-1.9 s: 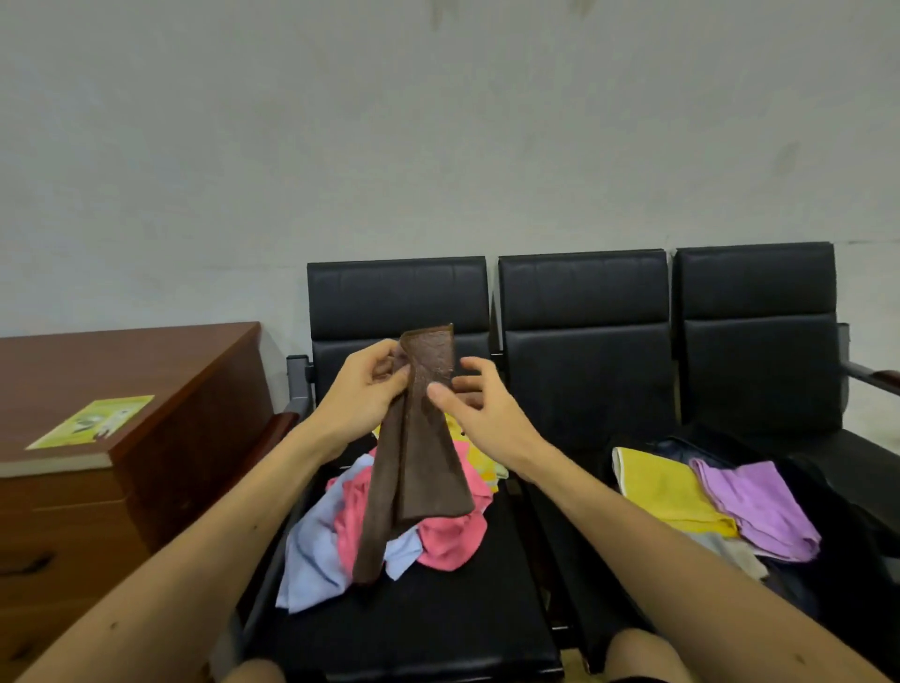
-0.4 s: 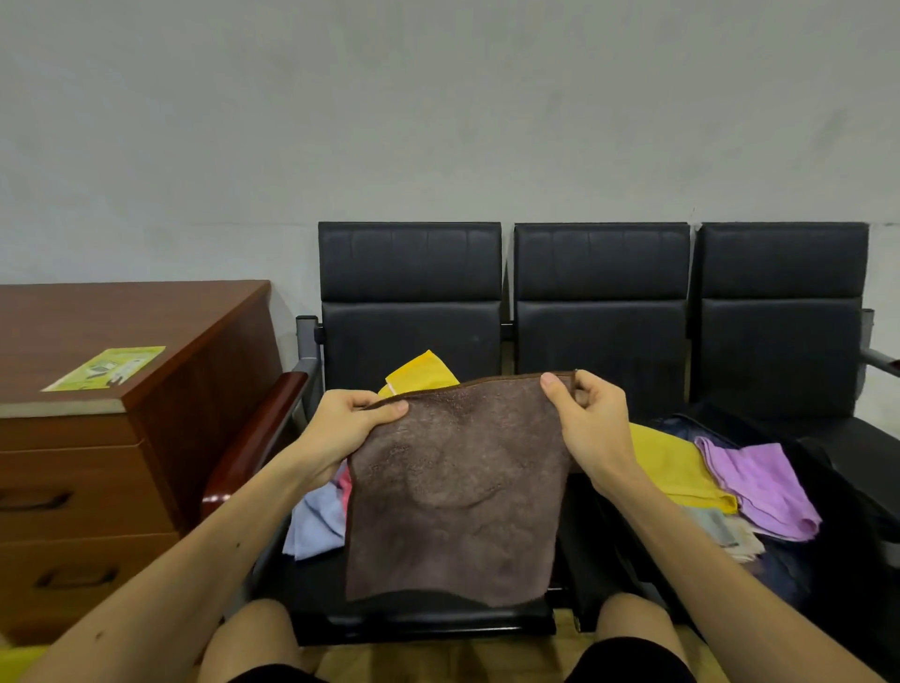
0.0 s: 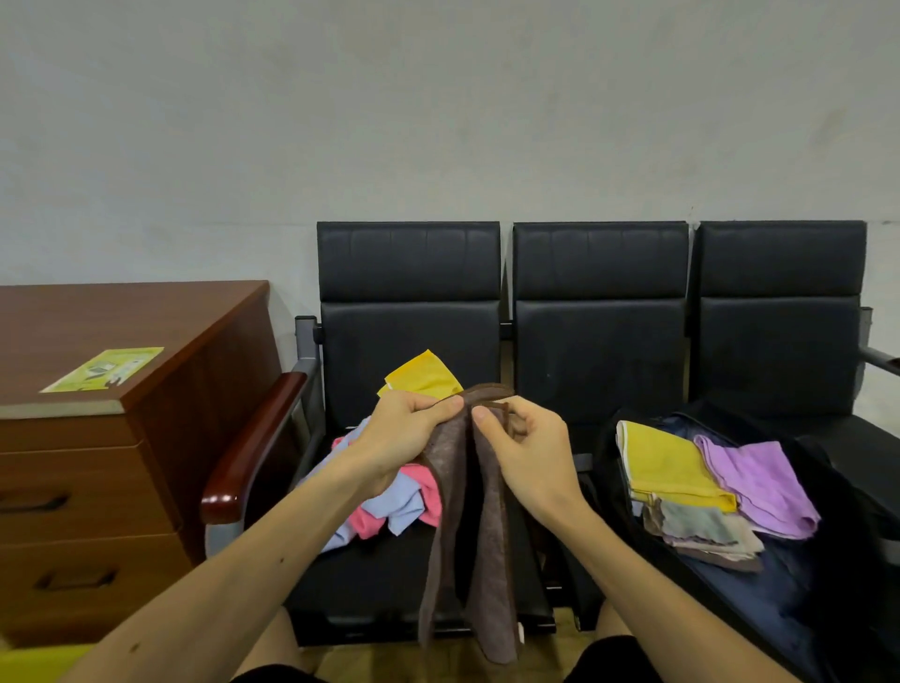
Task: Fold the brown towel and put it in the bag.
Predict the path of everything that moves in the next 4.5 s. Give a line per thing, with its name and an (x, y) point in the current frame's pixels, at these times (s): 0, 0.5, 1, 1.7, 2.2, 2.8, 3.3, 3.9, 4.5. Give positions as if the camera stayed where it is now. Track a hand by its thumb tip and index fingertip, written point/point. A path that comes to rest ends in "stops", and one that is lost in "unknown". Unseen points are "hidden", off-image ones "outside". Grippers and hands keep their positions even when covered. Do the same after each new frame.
brown towel: (471, 514) (485, 500) (466, 483) (474, 485) (510, 517) (491, 476) (481, 530) (493, 460) (495, 473)
left hand: (458, 397)/(454, 428) (489, 404)/(490, 425) (459, 416)/(473, 410) (438, 420)/(450, 391) (456, 426)/(464, 413) (469, 388)/(490, 386) (439, 439)/(464, 457) (450, 462)/(458, 417) (442, 394)/(462, 399)
right hand: (479, 409)/(470, 408) (471, 432)/(462, 440) (496, 469)/(491, 417) (489, 442)/(484, 397) (501, 405)/(542, 426) (541, 386)/(548, 368) (477, 466)/(471, 464) (524, 446)/(509, 405) (544, 407)/(535, 413)

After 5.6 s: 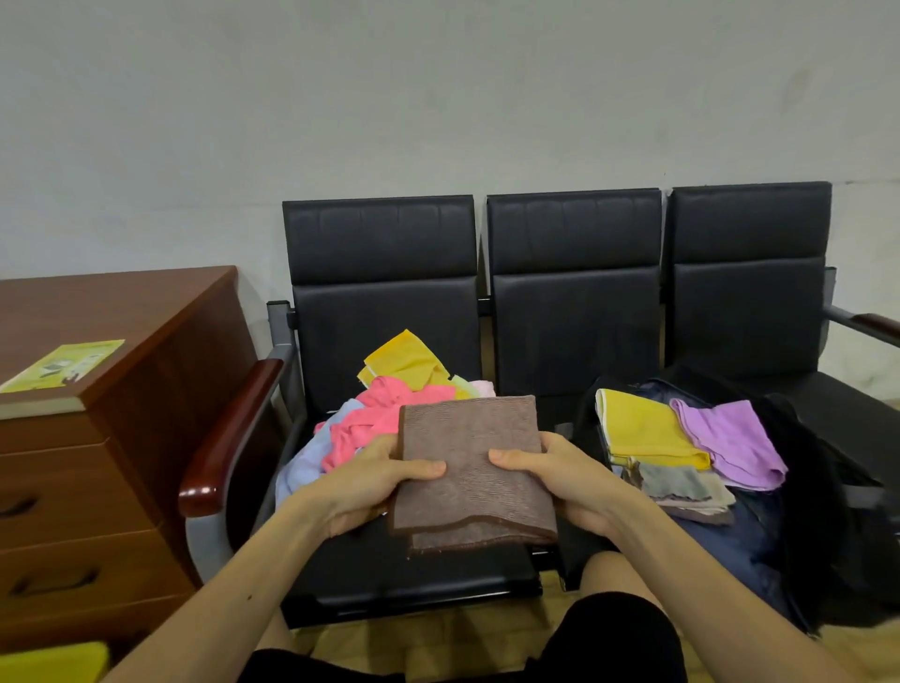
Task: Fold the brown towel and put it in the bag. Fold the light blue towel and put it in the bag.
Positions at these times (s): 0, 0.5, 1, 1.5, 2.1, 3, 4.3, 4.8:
brown towel: (472, 472) (484, 480) (546, 517) (738, 505) (750, 503) stops
light blue towel: (374, 477) (374, 477) (374, 477) (374, 477) (374, 477) (374, 477) (364, 318) (414, 439)
left hand: (446, 473)/(449, 447) (440, 473)/(463, 456) (480, 513)/(521, 497) (710, 509)/(722, 486) (732, 502)/(737, 487) (424, 472)/(423, 469) (326, 227)/(329, 236) (376, 391)/(358, 396)
right hand: (483, 455)/(484, 443) (528, 480)/(512, 462) (575, 503)/(582, 505) (762, 504)/(763, 488) (768, 505)/(770, 492) (465, 454)/(463, 446) (346, 268)/(388, 270) (474, 349)/(497, 350)

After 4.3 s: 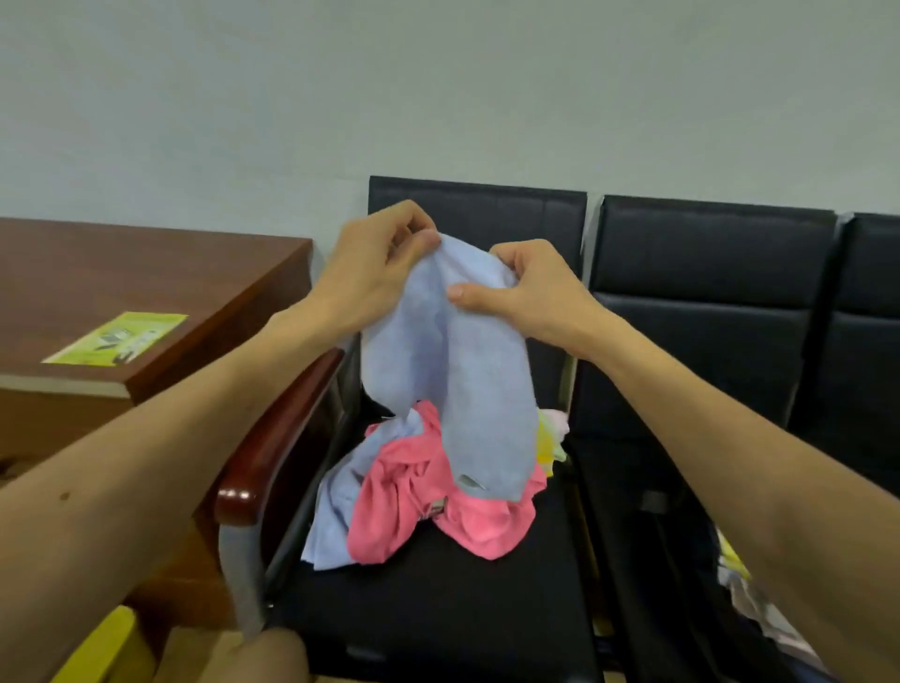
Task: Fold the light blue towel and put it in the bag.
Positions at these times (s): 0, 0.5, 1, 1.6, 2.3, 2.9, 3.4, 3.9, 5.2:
light blue towel: (457, 359) (512, 575) (556, 678) outside outside outside (517, 669) outside (682, 621)
left hand: (429, 232)/(430, 243) (471, 497)/(444, 497) (408, 540)/(420, 535) outside outside (531, 558)/(550, 558) (508, 483)/(513, 487) (525, 622)/(580, 640) (512, 475)/(581, 536)
right hand: (447, 293)/(501, 301) (626, 460)/(660, 464) (664, 587)/(696, 652) (578, 663)/outside (589, 670)/outside (595, 622)/(550, 576) outside/(545, 610) (605, 605)/(567, 590) (798, 543)/(836, 626)

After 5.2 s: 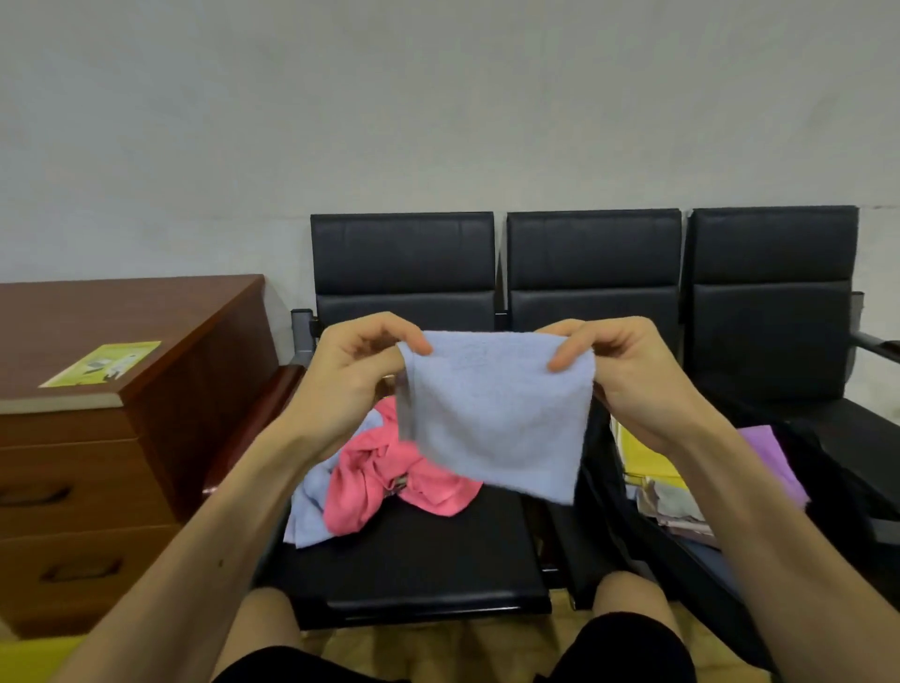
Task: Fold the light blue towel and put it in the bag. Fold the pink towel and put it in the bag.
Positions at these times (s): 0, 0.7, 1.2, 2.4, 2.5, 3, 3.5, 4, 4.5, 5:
light blue towel: (496, 408) (482, 471) (499, 503) (621, 527) (646, 547) (692, 494) (687, 500) stops
pink towel: (373, 472) (373, 472) (373, 472) (373, 472) (373, 472) (373, 472) (373, 472) (373, 472) (399, 381) (412, 358)
left hand: (407, 358)/(429, 358) (423, 379)/(440, 367) (471, 472)/(480, 458) (584, 514)/(594, 500) (608, 540)/(619, 520) (670, 489)/(669, 480) (663, 493)/(663, 485) (490, 472)/(489, 469) (440, 467)/(451, 452) (430, 318)/(416, 329)
right hand: (552, 363)/(546, 378) (505, 427)/(487, 427) (509, 460)/(495, 452) (653, 529)/(642, 506) (677, 551)/(672, 529) (718, 500)/(713, 488) (711, 502)/(707, 494) (529, 489)/(529, 478) (448, 465)/(443, 467) (424, 310)/(432, 319)

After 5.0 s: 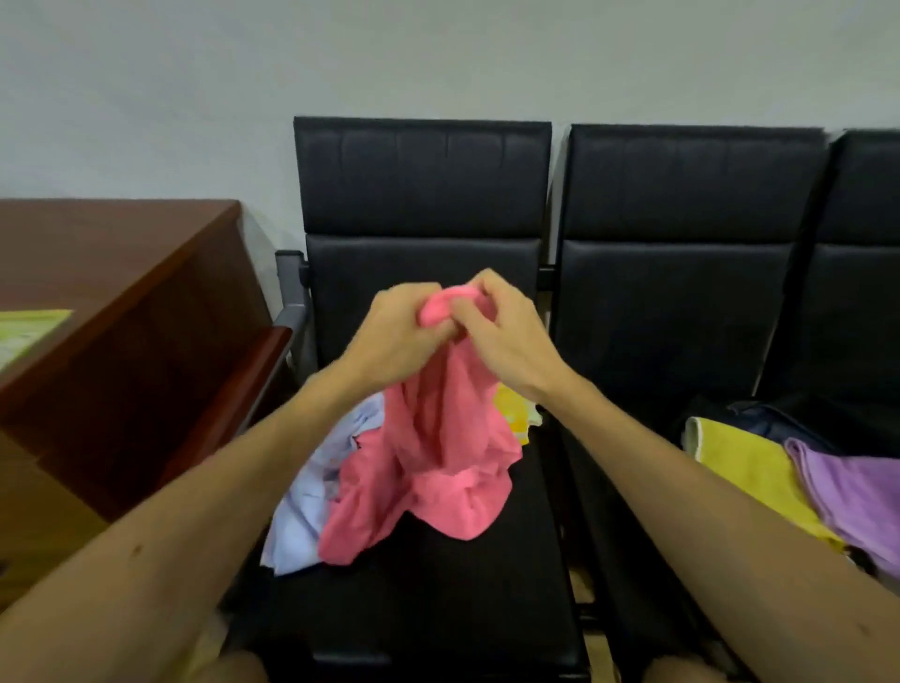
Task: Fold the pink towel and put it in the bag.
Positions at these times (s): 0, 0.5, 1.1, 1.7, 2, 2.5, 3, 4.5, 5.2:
pink towel: (429, 415) (402, 317) (484, 562) (458, 563) (522, 630) (602, 590) outside outside outside
left hand: (460, 318)/(436, 335) (447, 25)/(436, 48) unknown
right hand: (451, 306)/(463, 319) (514, 200)/(500, 186) unknown

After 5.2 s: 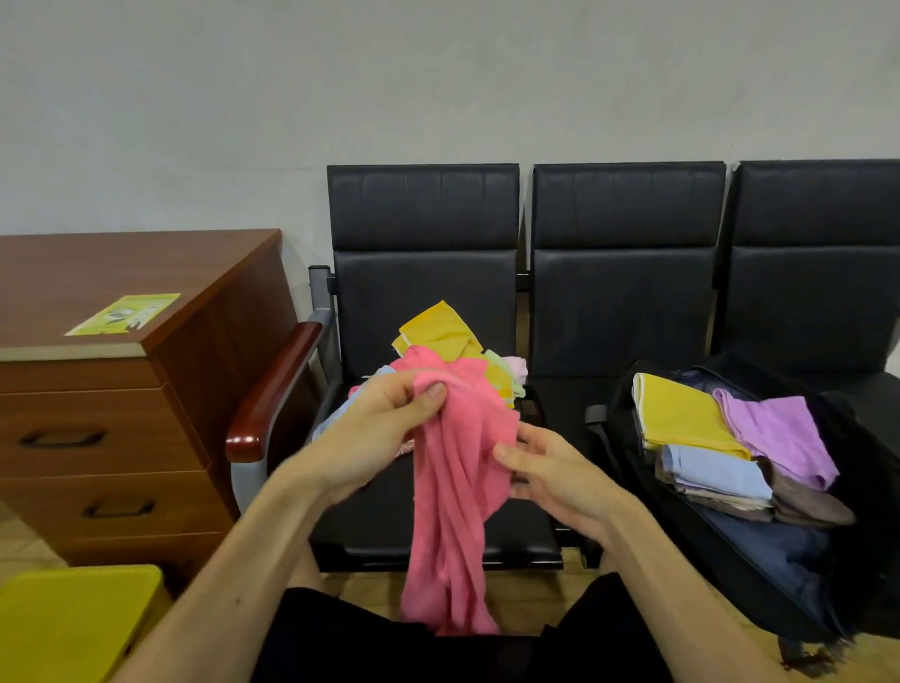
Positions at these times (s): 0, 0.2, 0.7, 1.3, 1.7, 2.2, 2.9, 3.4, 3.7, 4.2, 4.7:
pink towel: (454, 493) (458, 456) (503, 427) (450, 439) (443, 466) (481, 468) (454, 524) (467, 496) (472, 468) (461, 431) (474, 471)
left hand: (444, 387)/(467, 397) (424, 328)/(458, 345) (409, 277)/(439, 282) (427, 274)/(456, 285) (351, 292)/(372, 297) (416, 400)/(467, 439) (443, 400)/(455, 396) (417, 396)/(424, 393) (412, 352)/(415, 348) (413, 335)/(414, 314) (432, 389)/(431, 366)
right hand: (477, 456)/(475, 430) (512, 392)/(486, 358) (516, 291)/(582, 310) (443, 491)/(442, 461) (463, 518)/(454, 492) (496, 365)/(476, 345) (475, 437)/(448, 439) (514, 378)/(494, 380) (531, 347)/(521, 345) (523, 345)/(526, 318) (528, 357)/(532, 354)

